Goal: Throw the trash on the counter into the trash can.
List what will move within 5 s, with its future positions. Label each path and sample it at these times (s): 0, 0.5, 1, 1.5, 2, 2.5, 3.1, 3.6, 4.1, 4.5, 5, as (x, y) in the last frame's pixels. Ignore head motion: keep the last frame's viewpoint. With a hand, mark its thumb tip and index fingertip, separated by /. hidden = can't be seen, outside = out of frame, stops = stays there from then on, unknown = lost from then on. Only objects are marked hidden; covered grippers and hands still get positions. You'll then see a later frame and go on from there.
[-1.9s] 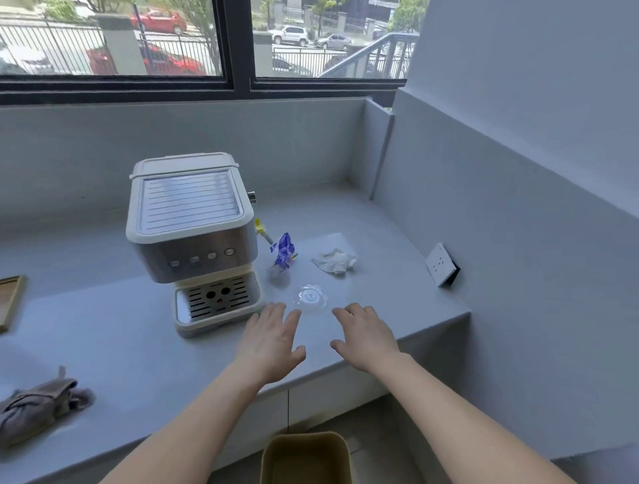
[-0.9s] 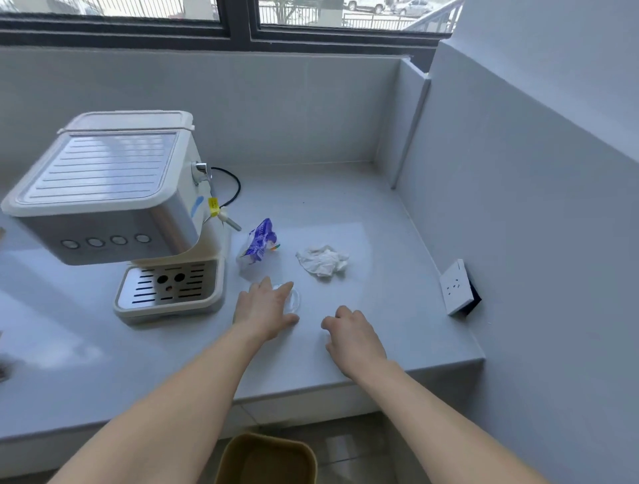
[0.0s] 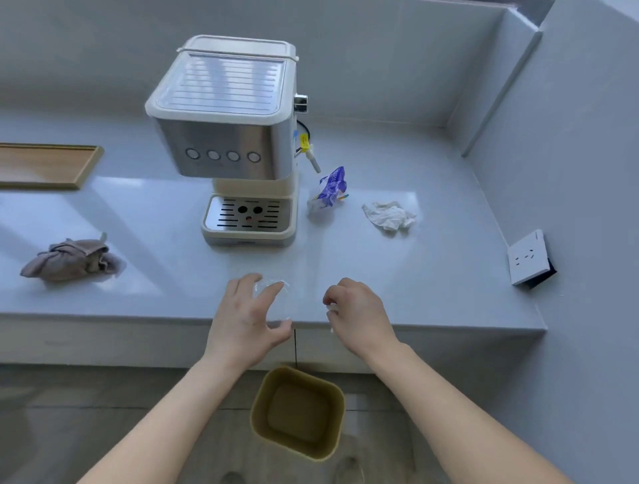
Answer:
clear plastic cup lid: (272, 297) (264, 384) (277, 414) (289, 409) (299, 405) stops
small white paper scrap: (332, 311) (314, 381) (323, 417) (299, 422) stops
purple snack wrapper: (332, 188) (332, 188) (332, 188) (332, 188) (332, 188) (332, 188) (332, 188) (332, 188) (332, 196) (339, 207) (325, 229)
crumpled white tissue: (389, 216) (389, 216) (389, 216) (389, 216) (389, 216) (389, 216) (389, 216) (389, 216) (379, 223) (374, 226) (366, 249)
left hand: (286, 323)/(279, 288) (269, 411)/(262, 371) (283, 422)/(280, 392) (293, 424)/(285, 393) (290, 414)/(282, 385) (287, 406)/(281, 374) (324, 269)/(321, 246) (337, 225)/(332, 193) (332, 205)/(328, 205) (330, 224)/(329, 222) (315, 256)/(317, 246)
right hand: (341, 300)/(326, 297) (307, 371)/(297, 373) (313, 399)/(309, 393) (311, 404)/(309, 394) (309, 398)/(306, 391) (315, 391)/(314, 376) (368, 280)/(368, 267) (388, 225)/(391, 209) (403, 230)/(394, 227) (396, 234)/(388, 234) (389, 256)/(382, 256)

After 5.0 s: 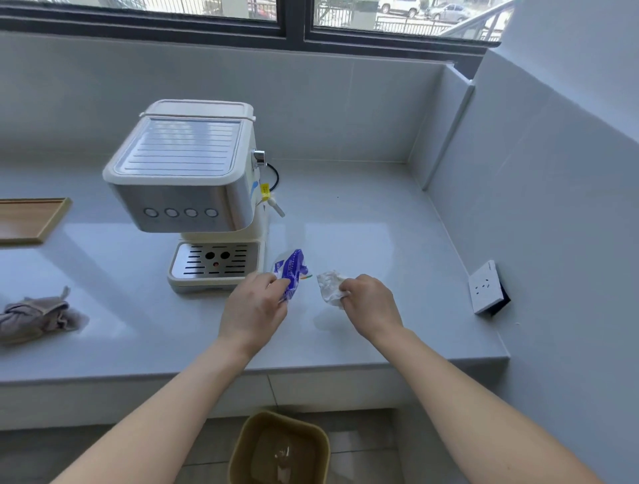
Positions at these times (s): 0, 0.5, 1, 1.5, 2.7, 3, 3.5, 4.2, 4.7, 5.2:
purple snack wrapper: (291, 271) (249, 334) (242, 409) (256, 454) (270, 459) (270, 459) (270, 459) (270, 459) hidden hidden
crumpled white tissue: (332, 288) (300, 333) (279, 407) (294, 446) (296, 460) (296, 460) (296, 460) (296, 460) hidden hidden
left hand: (279, 301)/(280, 291) (229, 382)/(231, 358) (223, 459)/(227, 437) outside/(248, 472) (259, 471)/(259, 450) (257, 466)/(256, 445) (224, 475)/(221, 453) (104, 457)/(87, 422) outside outside
right hand: (352, 296)/(346, 295) (315, 345)/(310, 341) (290, 418)/(285, 420) (298, 447)/(294, 450) (300, 452)/(297, 445) (293, 451)/(292, 442) (281, 453)/(280, 436) (198, 433)/(196, 410) (87, 406)/(89, 378) outside/(8, 350)

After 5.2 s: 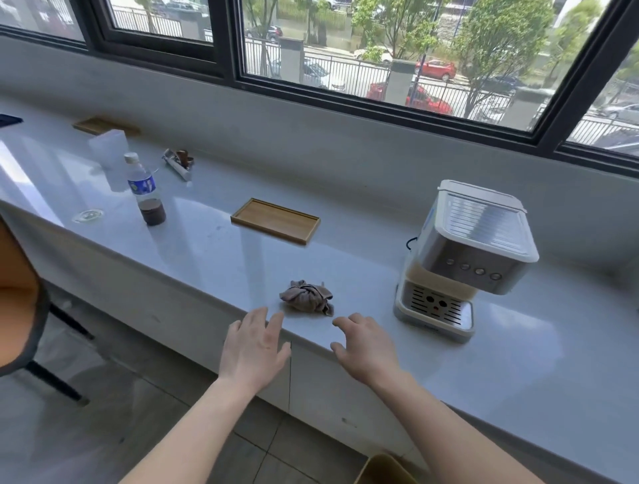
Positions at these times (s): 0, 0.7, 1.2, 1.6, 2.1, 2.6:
bunched gray-brown cloth: (308, 297) (308, 297) (303, 288) (282, 244) (282, 213) (284, 219)
left hand: (287, 338)/(279, 310) (304, 294)/(303, 269) (298, 288)/(298, 286) (278, 241)/(278, 242) (276, 213)/(283, 208) (279, 218)/(285, 211)
right hand: (335, 338)/(335, 318) (318, 305)/(318, 274) (313, 292)/(311, 287) (287, 248)/(288, 244) (280, 211)/(283, 206) (289, 218)/(292, 213)

